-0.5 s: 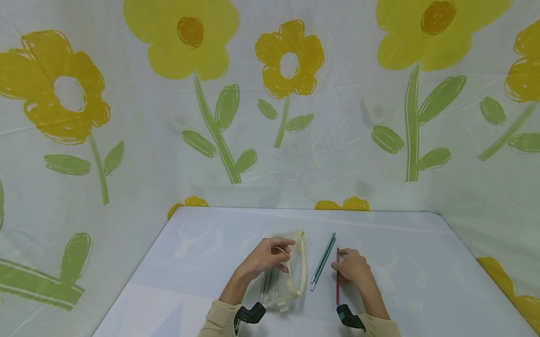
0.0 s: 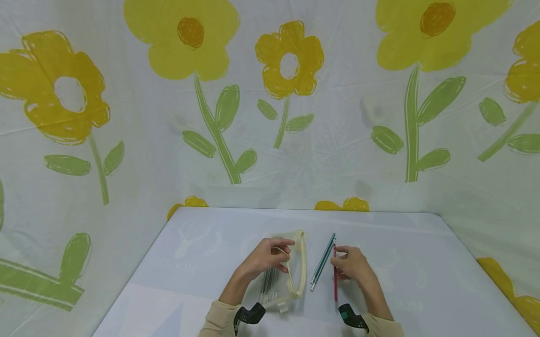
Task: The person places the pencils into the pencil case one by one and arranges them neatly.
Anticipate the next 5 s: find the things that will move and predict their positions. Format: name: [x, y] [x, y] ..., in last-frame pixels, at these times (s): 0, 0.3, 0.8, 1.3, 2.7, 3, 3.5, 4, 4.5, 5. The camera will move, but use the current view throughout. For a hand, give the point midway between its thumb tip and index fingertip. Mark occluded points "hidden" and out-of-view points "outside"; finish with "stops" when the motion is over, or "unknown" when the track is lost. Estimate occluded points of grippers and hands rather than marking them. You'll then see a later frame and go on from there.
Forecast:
red pencil: [335, 273] [332, 272] [326, 269] [315, 270] [307, 269] [308, 270] [308, 272] [296, 271] hidden hidden
right hand: [334, 258] [330, 256] [325, 253] [312, 255] [302, 262] [311, 272] [304, 268] [294, 262] [310, 256] [331, 253]

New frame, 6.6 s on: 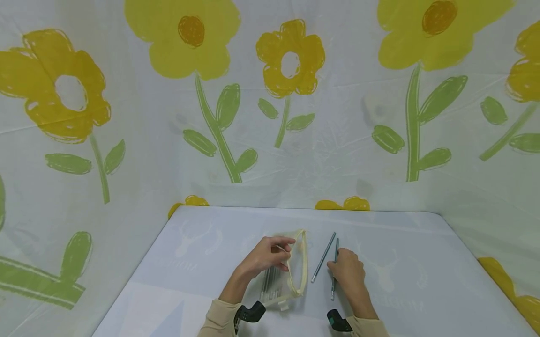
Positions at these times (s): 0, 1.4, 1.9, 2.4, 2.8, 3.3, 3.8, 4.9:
teal pencil: [335, 269] [317, 264] [311, 266] [304, 265] [302, 265] hidden hidden hidden
right hand: [333, 265] [317, 254] [309, 255] [304, 254] [302, 252] [299, 249] [318, 248] [325, 256]

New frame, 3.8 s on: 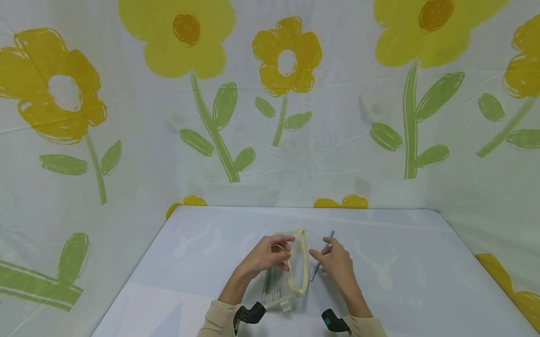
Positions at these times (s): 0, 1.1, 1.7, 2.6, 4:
teal pencil: [322, 256] [324, 256] [324, 257] [322, 255] [302, 261]
right hand: [316, 246] [324, 254] [323, 258] [323, 253] [301, 256]

